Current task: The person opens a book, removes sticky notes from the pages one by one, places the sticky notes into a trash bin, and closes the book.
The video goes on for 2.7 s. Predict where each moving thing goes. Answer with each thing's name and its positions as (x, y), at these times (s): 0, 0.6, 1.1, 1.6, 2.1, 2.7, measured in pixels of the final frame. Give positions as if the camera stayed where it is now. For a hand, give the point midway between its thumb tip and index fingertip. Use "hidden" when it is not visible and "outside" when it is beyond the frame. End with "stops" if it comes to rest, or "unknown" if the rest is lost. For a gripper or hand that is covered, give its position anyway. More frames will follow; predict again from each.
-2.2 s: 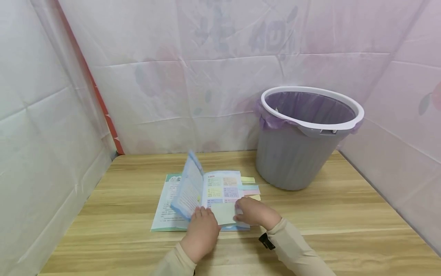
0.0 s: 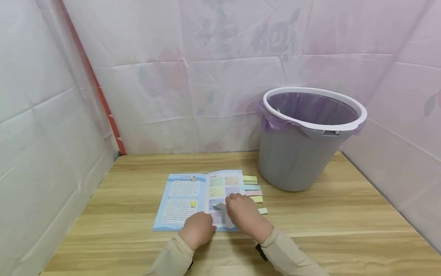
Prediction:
pale green square sticky note: (224, 208) (226, 202) (230, 196) (239, 188) (253, 176) (305, 101)
right hand: (237, 212) (242, 204) (247, 198) (255, 191) (269, 178) (333, 102)

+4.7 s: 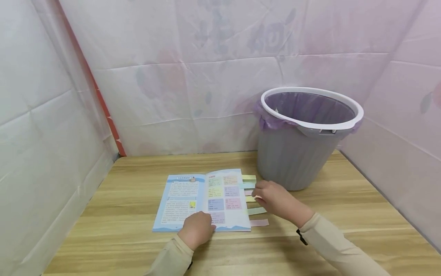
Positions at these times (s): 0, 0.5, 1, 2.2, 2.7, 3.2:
pale green sticky tab: (257, 211) (254, 211) (252, 210) (253, 199) (260, 155) (291, 106)
right hand: (264, 202) (267, 215) (267, 210) (268, 200) (279, 158) (314, 106)

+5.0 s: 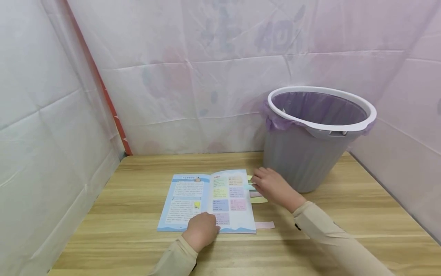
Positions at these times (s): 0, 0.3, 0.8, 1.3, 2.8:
light blue sticky tab: (251, 187) (251, 187) (250, 188) (248, 189) (331, 105)
right hand: (261, 185) (262, 190) (260, 189) (260, 191) (353, 104)

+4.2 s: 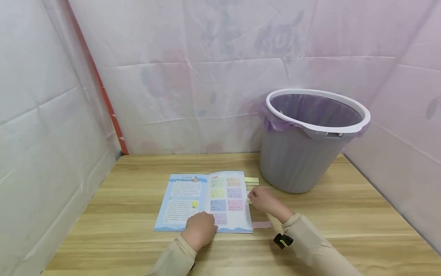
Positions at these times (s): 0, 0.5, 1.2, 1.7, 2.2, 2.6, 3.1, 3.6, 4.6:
left hand: (219, 232) (218, 231) (231, 238) (237, 226) (215, 223) (214, 229) stops
right hand: (257, 200) (256, 198) (249, 203) (236, 198) (241, 236) (243, 232) (264, 200) (257, 204) (258, 201)

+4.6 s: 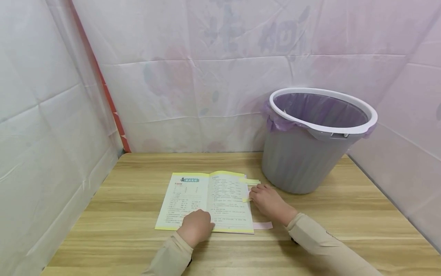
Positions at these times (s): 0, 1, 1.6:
yellow sticky tab: (247, 199) (253, 165) (312, 102)
right hand: (260, 202) (270, 168) (333, 102)

